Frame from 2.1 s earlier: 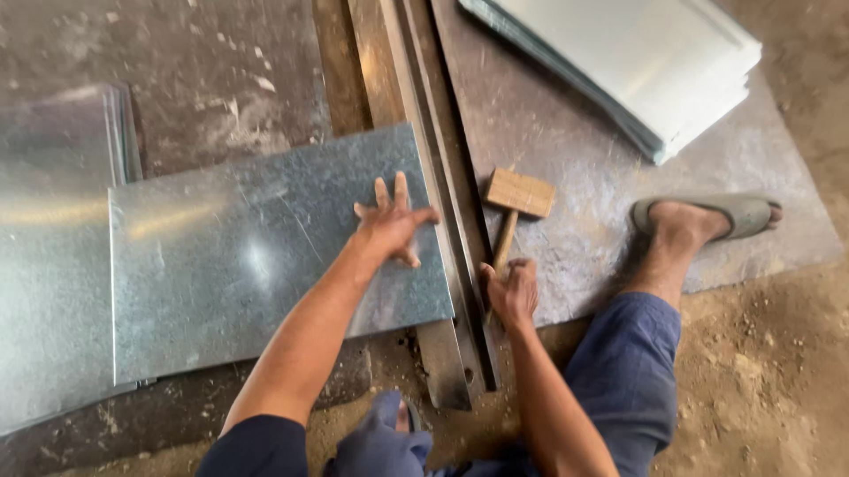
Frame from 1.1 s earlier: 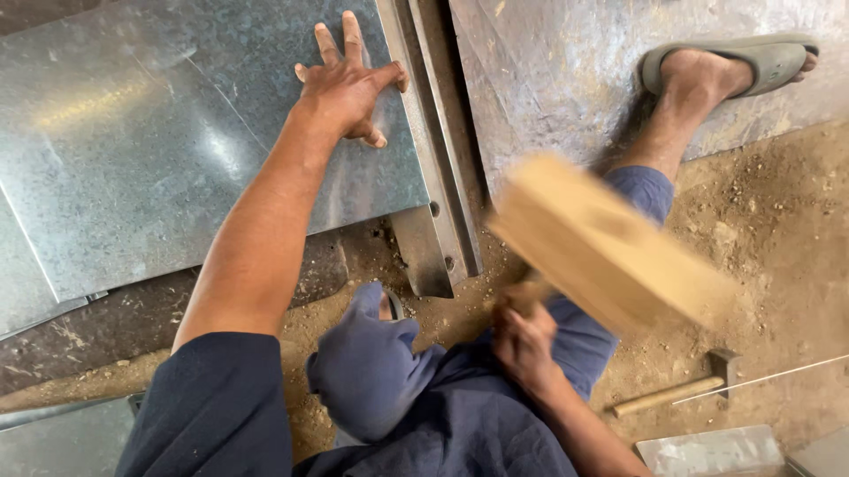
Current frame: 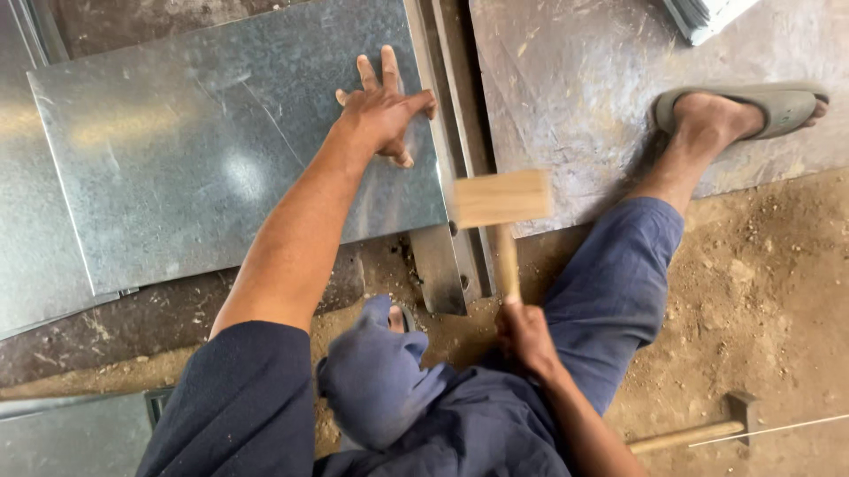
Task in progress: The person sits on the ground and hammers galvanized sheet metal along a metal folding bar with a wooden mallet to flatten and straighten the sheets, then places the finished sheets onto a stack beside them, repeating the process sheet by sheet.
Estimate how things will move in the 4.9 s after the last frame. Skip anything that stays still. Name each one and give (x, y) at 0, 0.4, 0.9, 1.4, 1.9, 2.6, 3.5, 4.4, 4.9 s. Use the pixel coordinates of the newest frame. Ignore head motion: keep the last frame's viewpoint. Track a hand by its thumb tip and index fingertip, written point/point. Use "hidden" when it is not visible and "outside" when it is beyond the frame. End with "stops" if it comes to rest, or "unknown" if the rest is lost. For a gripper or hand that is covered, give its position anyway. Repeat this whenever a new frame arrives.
wooden mallet: (503, 220) (585, 218) (484, 104) outside (488, 23) outside (493, 59) (487, 183) (573, 174)
galvanized sheet with folded edges: (245, 146) (241, 140) (233, 149) (227, 146) (226, 151) (230, 145) (239, 152) (238, 146) (323, 114)
left hand: (405, 169)/(429, 112) (405, 168)/(428, 109) (407, 162)/(430, 90) (406, 160)/(429, 92) (405, 164)/(428, 98) (403, 163)/(428, 91) (399, 96)/(385, 57) (393, 106)/(385, 72) (401, 108)/(386, 79)
right hand: (517, 297)/(512, 330) (559, 288)/(535, 319) (490, 182)/(483, 209) (501, 84)/(488, 114) (498, 142)/(488, 163) (488, 80)/(483, 108) (489, 163)/(495, 188) (514, 269)/(509, 284) (534, 260)/(517, 274)

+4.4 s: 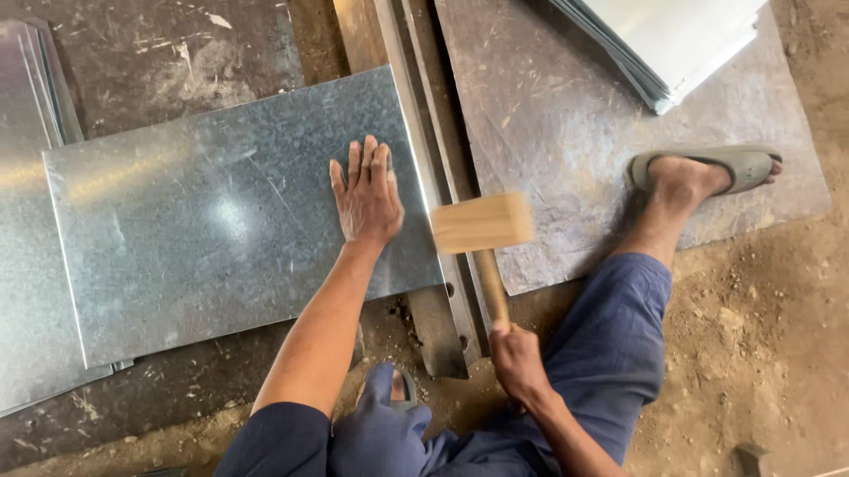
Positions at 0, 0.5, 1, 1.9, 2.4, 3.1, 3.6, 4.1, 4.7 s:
wooden mallet: (483, 245) (553, 241) (554, 166) (543, 106) (455, 88) (600, 167) (538, 223) (503, 265) (486, 279)
galvanized sheet with folded edges: (243, 219) (326, 187) (260, 211) (238, 213) (236, 217) (227, 214) (232, 212) (233, 212) (245, 217)
left hand: (391, 177)/(383, 147) (399, 179)/(384, 153) (404, 170)/(386, 130) (394, 172)/(379, 137) (391, 169)/(378, 135) (394, 169)/(380, 135) (395, 170)/(383, 137) (392, 166)/(379, 133) (386, 271)/(397, 272)
right hand: (514, 328)/(509, 343) (533, 322)/(517, 335) (502, 262)/(491, 274) (503, 176)/(493, 200) (467, 155)/(466, 177) (536, 228)/(519, 249) (530, 289)/(520, 304) (521, 330)/(522, 358) (501, 333)/(502, 367)

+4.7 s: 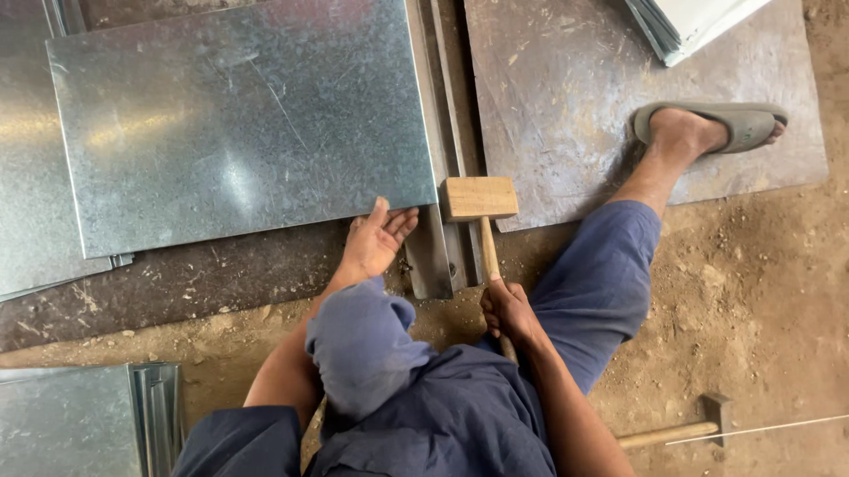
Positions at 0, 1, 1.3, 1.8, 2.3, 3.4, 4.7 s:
wooden mallet: (483, 219) (683, 269) (687, 216) (613, 187) (461, 133) (548, 157) (453, 131)
galvanized sheet with folded edges: (247, 126) (251, 127) (251, 128) (252, 122) (249, 120) (255, 119) (264, 120)
left hand: (385, 199)/(396, 202) (399, 197)/(405, 201) (399, 195)/(404, 199) (398, 196)/(404, 199) (395, 193)/(402, 191) (396, 192)/(404, 187) (278, 212)/(293, 213)
right hand: (493, 272)/(491, 304) (534, 306)/(525, 307) (532, 298)/(512, 304) (516, 269)/(506, 277) (487, 222)/(483, 241) (513, 257)/(503, 276) (425, 169)/(427, 190)

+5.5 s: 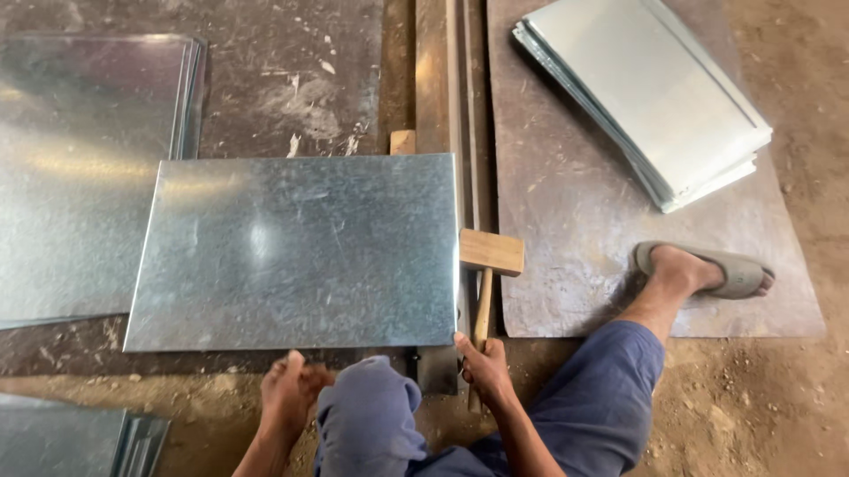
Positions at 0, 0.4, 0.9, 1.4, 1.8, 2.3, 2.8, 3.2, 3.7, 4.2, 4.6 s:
wooden mallet: (488, 272) (488, 277) (493, 281) (499, 276) (612, 144) (575, 185) (607, 275) (715, 301) (529, 209) (709, 196) (663, 196)
left hand: (304, 346)/(310, 354) (446, 255)/(424, 207) (469, 249)/(437, 189) (460, 248)/(438, 191) (433, 260)/(426, 184) stops
right hand: (457, 329)/(470, 355) (456, 336)/(465, 360) (456, 342)/(466, 365) (463, 348)/(479, 373) (545, 267)/(527, 286) (525, 282)/(506, 295) (526, 360)/(515, 374) (561, 341)/(536, 349) (521, 289)/(508, 306) (558, 262)/(530, 273) (549, 251)/(528, 268)

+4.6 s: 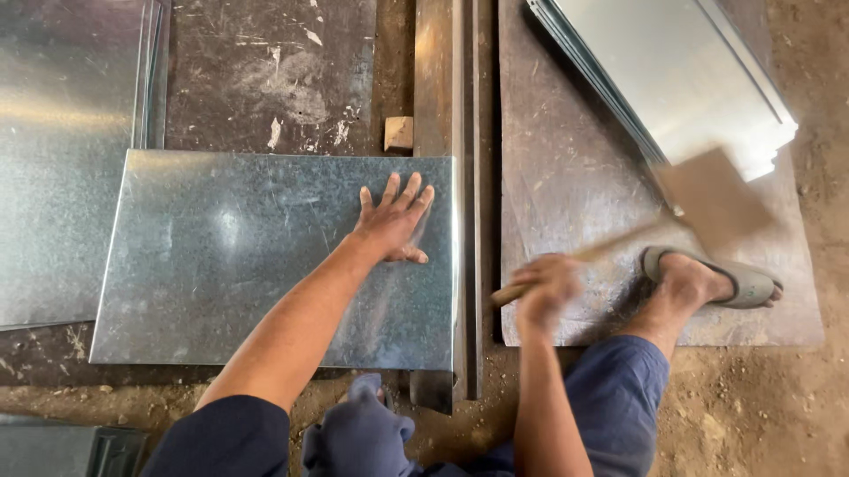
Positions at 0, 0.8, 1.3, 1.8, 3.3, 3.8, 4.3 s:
wooden mallet: (690, 216) (714, 357) (527, 353) (502, 377) (593, 298) (599, 247) (494, 206)
left hand: (423, 263)/(430, 186) (431, 233)/(422, 203) (436, 232)/(429, 201) (444, 234)/(435, 201) (444, 209)/(435, 175) stops
right hand: (556, 264)/(531, 282) (577, 396)/(554, 399) (536, 433)/(520, 455) (509, 464)/outside (549, 358)/(527, 376) (555, 313)/(535, 321) (511, 279)/(503, 294)

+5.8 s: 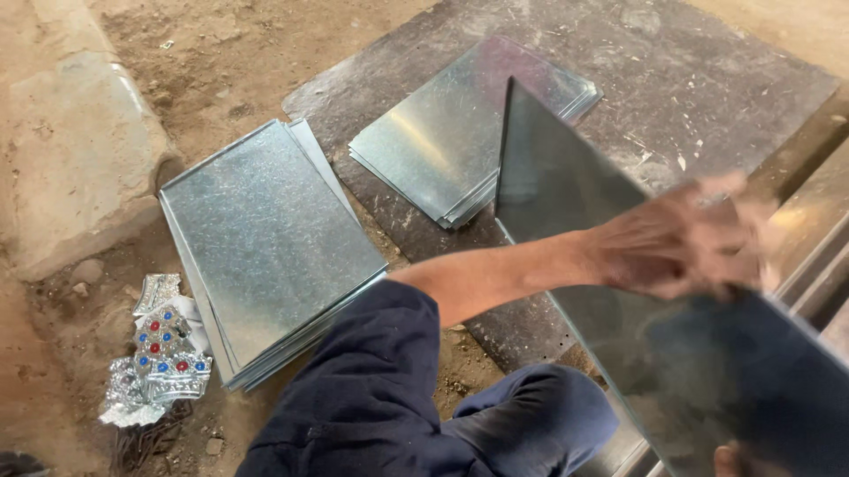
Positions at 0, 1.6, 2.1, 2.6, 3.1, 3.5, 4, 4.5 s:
galvanized sheet with folded edges: (663, 305) (261, 204) (261, 238) (261, 238) (261, 238) (261, 238) hidden hidden
flat galvanized sheet: (464, 130) (464, 130) (464, 130) (463, 133) (529, 219) (527, 257) (663, 310) (675, 295)
left hand: (724, 255)/(744, 272) (173, 240)/(175, 256) (384, 198)/(381, 192) (434, 184)/(436, 197) (552, 320)/(569, 342) (440, 323)/(450, 338) (541, 347)/(539, 361) (690, 406)/(750, 388)

